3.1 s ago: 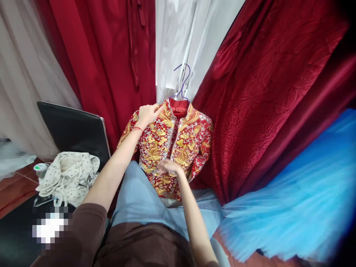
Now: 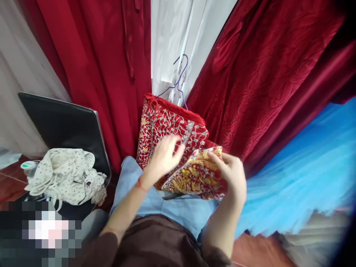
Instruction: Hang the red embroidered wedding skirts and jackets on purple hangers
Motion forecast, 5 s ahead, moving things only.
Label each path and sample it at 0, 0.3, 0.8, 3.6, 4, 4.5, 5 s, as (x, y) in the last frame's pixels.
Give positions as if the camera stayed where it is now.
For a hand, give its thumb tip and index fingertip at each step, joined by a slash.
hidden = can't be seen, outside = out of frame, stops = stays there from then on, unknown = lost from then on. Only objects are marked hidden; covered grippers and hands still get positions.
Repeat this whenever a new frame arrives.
red and gold embroidered jacket: (199, 177) (187, 173) (186, 186) (148, 157) (149, 140) (84, 92) (85, 118)
left hand: (180, 143)/(180, 139) (201, 202)/(194, 181) (180, 187)/(176, 190) unknown
right hand: (208, 152)/(212, 163) (197, 167)/(195, 178) (219, 172)/(212, 176) (169, 125)/(171, 126) (154, 109)/(157, 101) (75, 72)/(72, 60) (82, 130)/(69, 122)

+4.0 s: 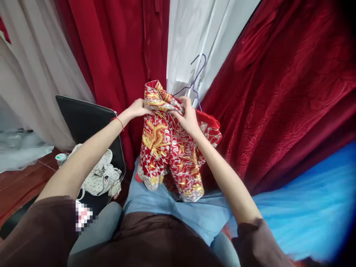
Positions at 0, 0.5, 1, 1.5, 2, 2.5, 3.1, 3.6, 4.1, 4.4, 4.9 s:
red and gold embroidered jacket: (164, 141) (107, 95) (106, 118) (108, 118) (110, 118) (104, 117) stops
right hand: (172, 111)/(174, 102) (102, 77)/(100, 66) (105, 129)/(94, 121) (109, 139)/(97, 124) (109, 134)/(107, 133) (167, 112)/(166, 114) (184, 126)/(184, 134) (176, 150)/(176, 160) unknown

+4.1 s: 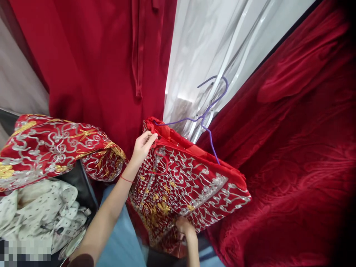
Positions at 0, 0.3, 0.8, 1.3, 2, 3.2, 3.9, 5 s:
red embroidered skirt: (184, 185) (184, 185) (184, 185) (184, 185) (184, 185) (179, 180) (182, 179) (184, 181)
left hand: (158, 135)/(156, 140) (158, 142)/(157, 143) (160, 148)/(157, 147) (138, 147)/(142, 145) (147, 139)/(158, 137) (169, 147)/(158, 156) (162, 141)/(158, 138) (137, 120)/(136, 126)

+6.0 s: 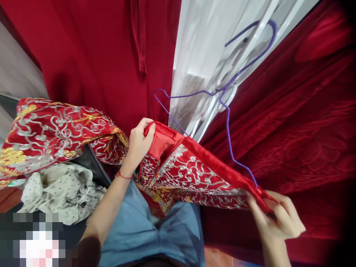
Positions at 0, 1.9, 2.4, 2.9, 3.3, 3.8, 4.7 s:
red embroidered skirt: (192, 172) (122, 116) (70, 136) (35, 150) (18, 153) (17, 147) outside
left hand: (153, 125)/(155, 126) (59, 4)/outside unknown

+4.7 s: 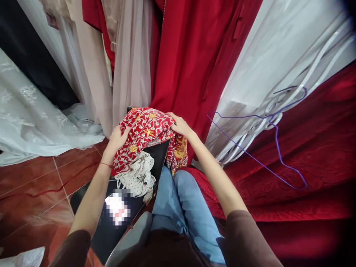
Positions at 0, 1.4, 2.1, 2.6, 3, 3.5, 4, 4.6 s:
red embroidered skirt: (150, 133) (163, 119) (236, 175) (241, 168) (253, 182) (291, 201) (274, 190) (260, 176)
left hand: (133, 127)/(127, 124) (144, 140)/(109, 126) (218, 137)/(218, 136) (245, 146)/(240, 145) (251, 152)/(245, 153) (231, 173)/(227, 165) (229, 163)/(221, 166) (217, 133)/(207, 136)
right hand: (171, 125)/(165, 115) (190, 98)/(185, 88) (254, 172)/(251, 166) (238, 203)/(230, 187) (313, 203)/(304, 204) outside outside (334, 194)/(345, 209)

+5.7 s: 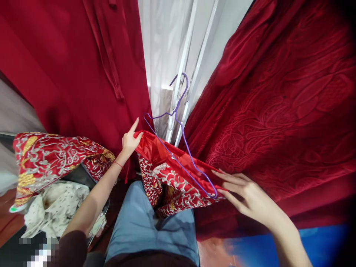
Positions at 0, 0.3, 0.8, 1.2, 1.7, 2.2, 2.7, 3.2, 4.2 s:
red embroidered skirt: (172, 182) (177, 186) (179, 189) (183, 187) (175, 174) (164, 180) (158, 173) (156, 167) (159, 170)
purple wire hanger: (176, 133) (173, 134) (174, 133) (174, 133) (174, 133) (166, 127) stops
right hand: (222, 189)/(219, 191) (230, 200)/(234, 208) (234, 210)/(229, 214) (232, 193)/(230, 196) (205, 138)/(200, 139) (182, 141)/(180, 147) (186, 142)/(186, 148) (183, 142)/(186, 149) (182, 149)/(187, 155)

